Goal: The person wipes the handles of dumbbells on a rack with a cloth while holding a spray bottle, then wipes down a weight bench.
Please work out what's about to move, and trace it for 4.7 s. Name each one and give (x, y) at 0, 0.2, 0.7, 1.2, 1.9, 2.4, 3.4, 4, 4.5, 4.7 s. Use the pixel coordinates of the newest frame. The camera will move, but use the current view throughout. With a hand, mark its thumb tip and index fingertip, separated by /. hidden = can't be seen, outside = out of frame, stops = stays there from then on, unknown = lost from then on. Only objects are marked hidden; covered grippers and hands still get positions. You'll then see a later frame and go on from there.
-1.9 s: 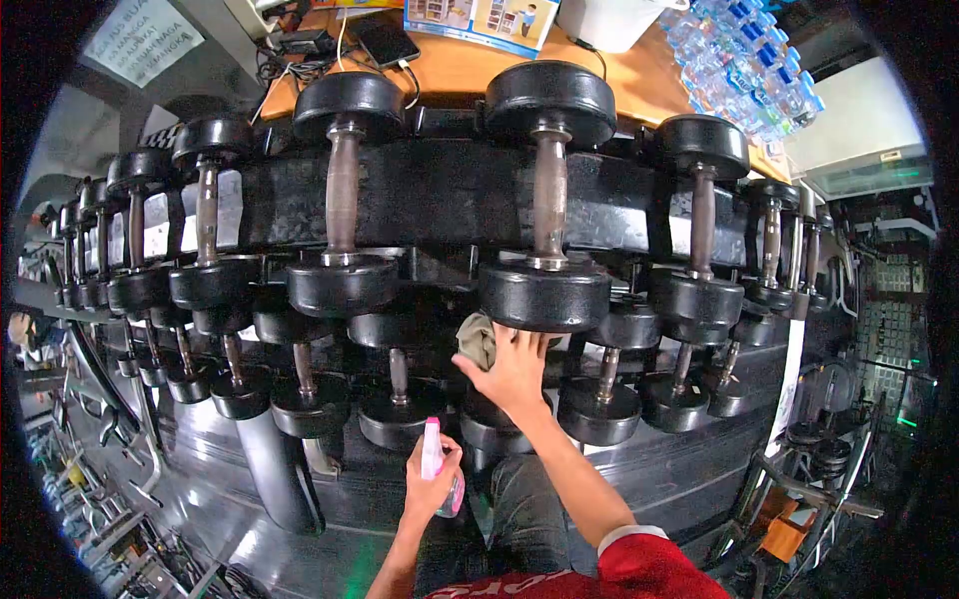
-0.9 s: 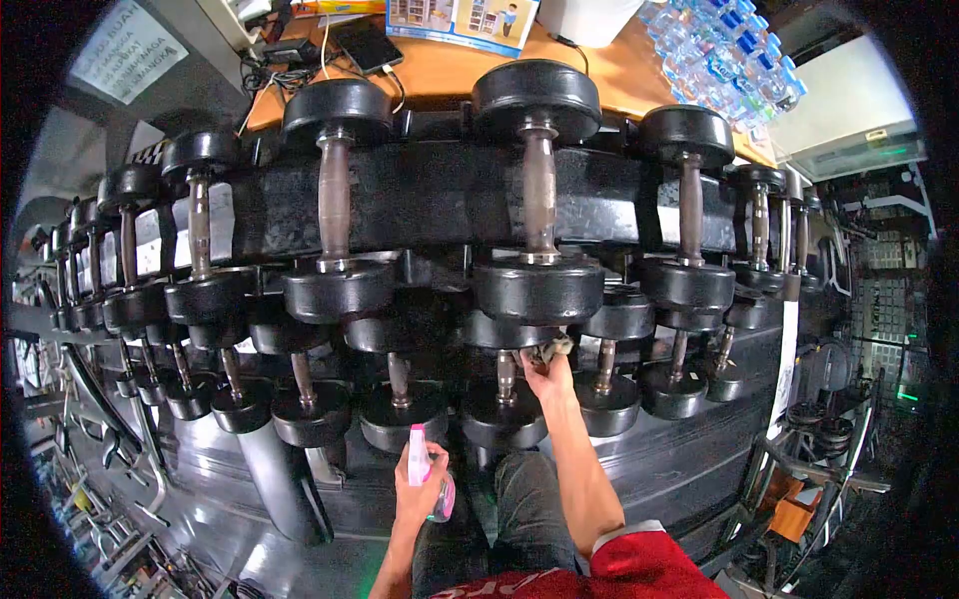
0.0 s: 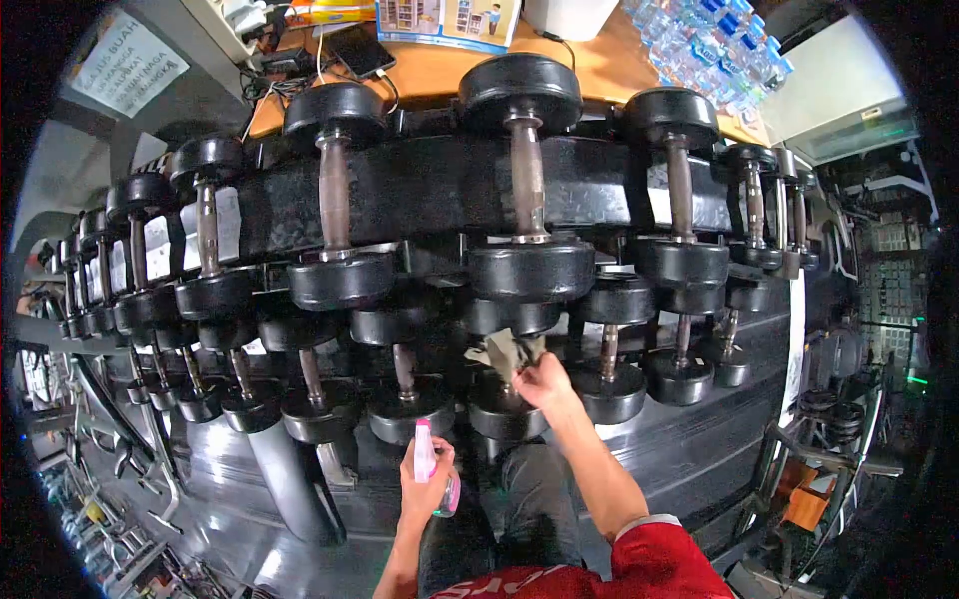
pink spray bottle: (430, 466) (434, 466) (447, 462) (494, 434) (481, 451) (446, 462) (448, 463) (448, 453) (461, 465) (457, 472)
beige cleaning cloth: (505, 353) (549, 347) (482, 366) (619, 375) (515, 384) (449, 380) (537, 378) (500, 383) (573, 373) (526, 365)
left hand: (449, 453)/(443, 447) (451, 453)/(445, 447) (470, 450)/(462, 446) (515, 429)/(502, 428) (501, 448)/(491, 444) (470, 453)/(460, 452) (470, 459)/(460, 458) (470, 454)/(461, 452) (484, 467)/(475, 465) (481, 473)/(471, 471)
right hand: (534, 345)/(520, 338) (572, 336)/(558, 327) (526, 356)/(515, 345) (638, 377)/(639, 359) (526, 394)/(512, 379) (458, 388)/(453, 369) (535, 388)/(533, 377) (464, 385)/(459, 373) (535, 368)/(536, 359) (527, 373)/(528, 370)

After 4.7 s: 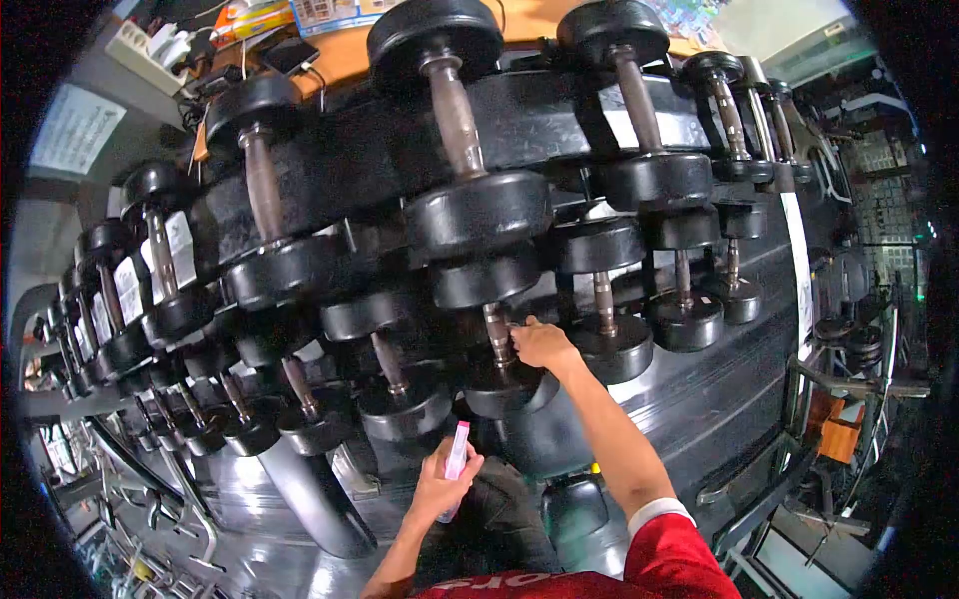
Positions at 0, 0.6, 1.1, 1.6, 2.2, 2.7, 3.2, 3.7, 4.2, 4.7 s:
pink spray bottle: (456, 461) (461, 516) (437, 507) (435, 515) (484, 530) (485, 535) (467, 539) (431, 547) (404, 547) (394, 550)
beige cleaning cloth: (517, 334) (462, 367) (525, 377) (481, 393) (516, 389) (539, 389) (433, 415) (384, 434) (374, 417) (381, 409)
left hand: (481, 459)/(471, 458) (483, 514)/(474, 513) (456, 507)/(447, 504) (453, 513)/(445, 511) (503, 527)/(494, 526) (505, 530)/(497, 527) (484, 534)/(477, 531) (444, 539)/(436, 537) (415, 542)/(408, 540) (405, 544)/(397, 542)
right hand: (519, 342)/(520, 339) (474, 370)/(467, 359) (546, 399)/(522, 386) (474, 428)/(457, 424) (530, 414)/(507, 408) (539, 413)/(529, 403) (452, 423)/(425, 417) (402, 439)/(373, 434) (368, 415)/(364, 395) (371, 399)/(370, 378)

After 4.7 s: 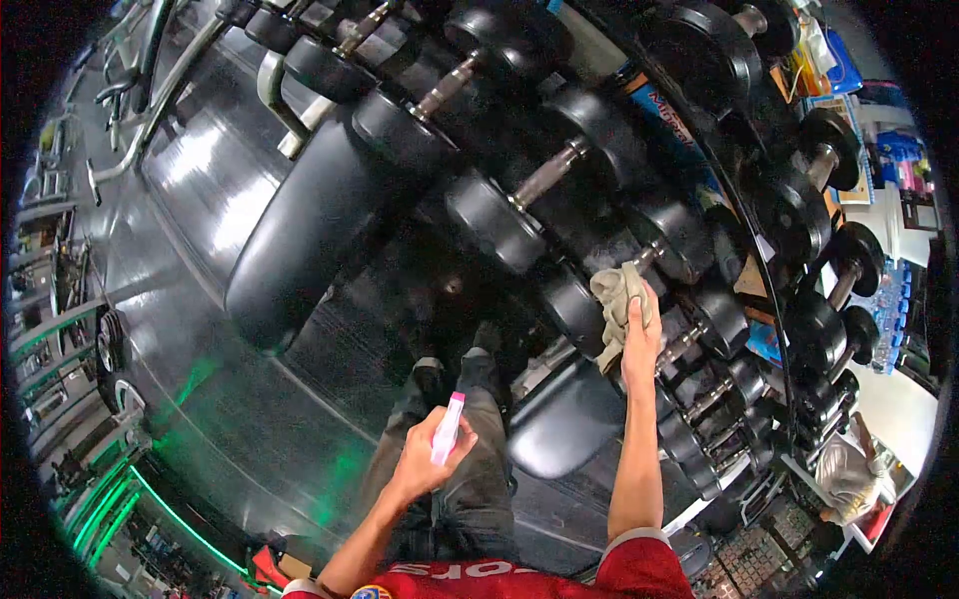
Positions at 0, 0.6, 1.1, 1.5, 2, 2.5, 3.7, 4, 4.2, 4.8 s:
pink spray bottle: (445, 433) (478, 414) (489, 406) (459, 414) (439, 432) (437, 458) (472, 499) (492, 498) (502, 500) (500, 501)
beige cleaning cloth: (614, 307) (610, 284) (605, 281) (615, 285) (630, 317) (607, 365) (660, 429) (658, 399) (671, 423) (677, 411)
left hand: (475, 439)/(465, 428) (509, 416)/(495, 407) (520, 408)/(506, 400) (492, 417)/(478, 408) (468, 439)/(459, 427) (461, 470)/(454, 457) (485, 508)/(487, 501) (503, 508)/(505, 499) (512, 508)/(516, 500) (512, 511)/(515, 503)
right hand: (636, 298)/(636, 279) (631, 266)/(621, 254) (623, 261)/(614, 250) (635, 271)/(627, 257) (654, 310)/(654, 293) (631, 366)/(632, 347) (657, 424)/(674, 421) (641, 417)/(649, 410) (656, 421)/(677, 418) (656, 423)/(675, 416)

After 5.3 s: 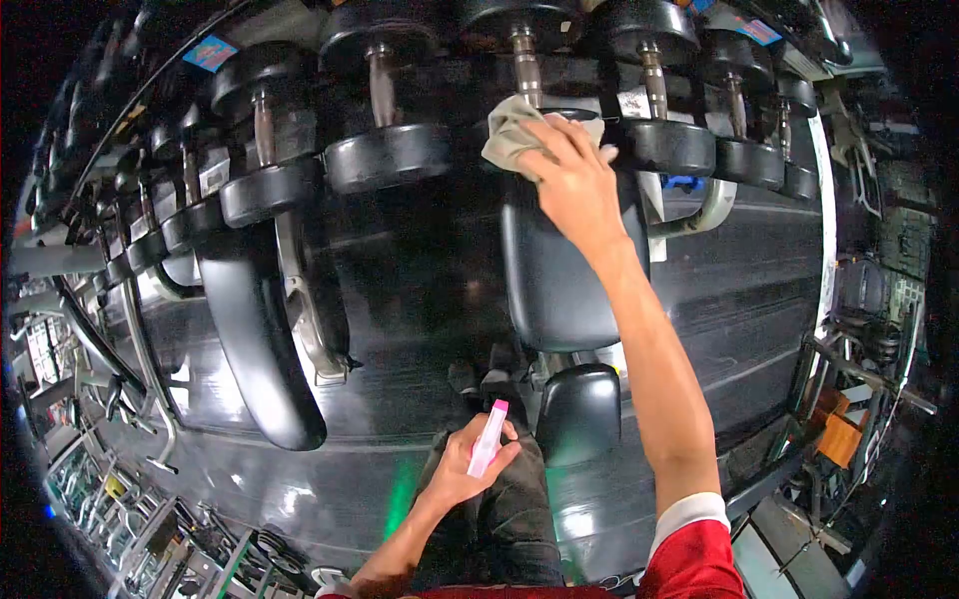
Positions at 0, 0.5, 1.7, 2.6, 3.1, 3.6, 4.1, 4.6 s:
pink spray bottle: (487, 442) (490, 429) (656, 450) (686, 406) (652, 337) (620, 365) (632, 369) (619, 381)
beige cleaning cloth: (521, 133) (557, 117) (548, 137) (567, 145) (471, 151) (592, 129) (458, 117) (566, 96)
left hand: (516, 448)/(509, 434) (519, 436)/(509, 424) (678, 436)/(667, 435) (709, 384)/(693, 382) (675, 309)/(659, 307) (644, 340)/(629, 340) (658, 347)/(643, 346) (645, 359)/(632, 356)
right hand: (556, 162)/(526, 136) (582, 163)/(547, 125) (581, 159)/(544, 150) (596, 166)/(559, 157) (498, 168)/(477, 169) (596, 156)/(582, 126) (463, 116)/(456, 108) (571, 105)/(548, 86)

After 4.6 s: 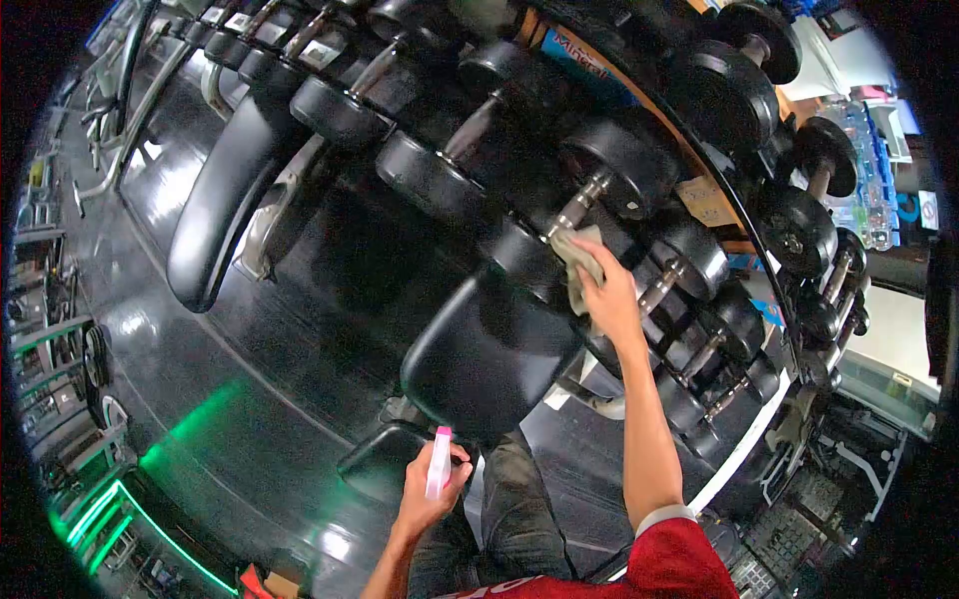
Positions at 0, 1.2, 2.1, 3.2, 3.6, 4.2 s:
pink spray bottle: (439, 464) (474, 466) (462, 497) (432, 497) (424, 491) (414, 488)
beige cleaning cloth: (578, 258) (584, 263) (548, 245) (488, 312) (513, 309) (484, 261)
left hand: (469, 465)/(462, 456) (504, 467)/(496, 456) (489, 497)/(482, 487) (460, 500)/(452, 488) (454, 493)/(447, 482) (443, 488)/(433, 477)
right hand: (575, 266)/(574, 240) (583, 263)/(581, 250) (550, 277)/(541, 249) (508, 298)/(498, 288) (526, 319)/(522, 298) (497, 269)/(484, 247)

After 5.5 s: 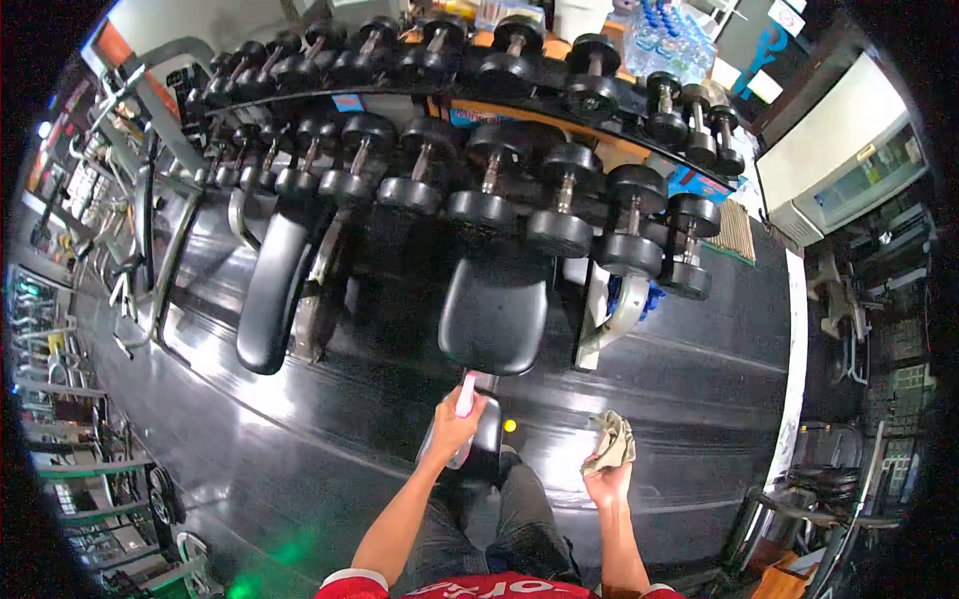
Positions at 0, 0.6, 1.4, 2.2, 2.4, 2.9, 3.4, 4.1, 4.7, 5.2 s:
pink spray bottle: (463, 415) (409, 520) (399, 573) (416, 512) (445, 455) (460, 380) (404, 384) (407, 375) (407, 372) (424, 381)
beige cleaning cloth: (610, 443) (580, 550) outside (568, 538) (571, 438) (545, 265) (490, 245) (463, 244) (477, 245) (561, 273)
left hand: (484, 399)/(476, 401) (429, 505)/(425, 499) (421, 563)/(417, 561) (442, 503)/(437, 496) (473, 447)/(467, 440) (477, 383)/(472, 380) (421, 387)/(417, 383) (426, 377)/(421, 368) (426, 373)/(422, 368) (441, 382)/(436, 374)
right hand: (630, 437)/(620, 422) (608, 547)/(598, 534) outside (598, 543)/(579, 517) (595, 431)/(574, 416) (543, 274)/(552, 262) (491, 257)/(484, 240) (462, 253)/(454, 245) (479, 258)/(472, 243) (562, 277)/(565, 262)

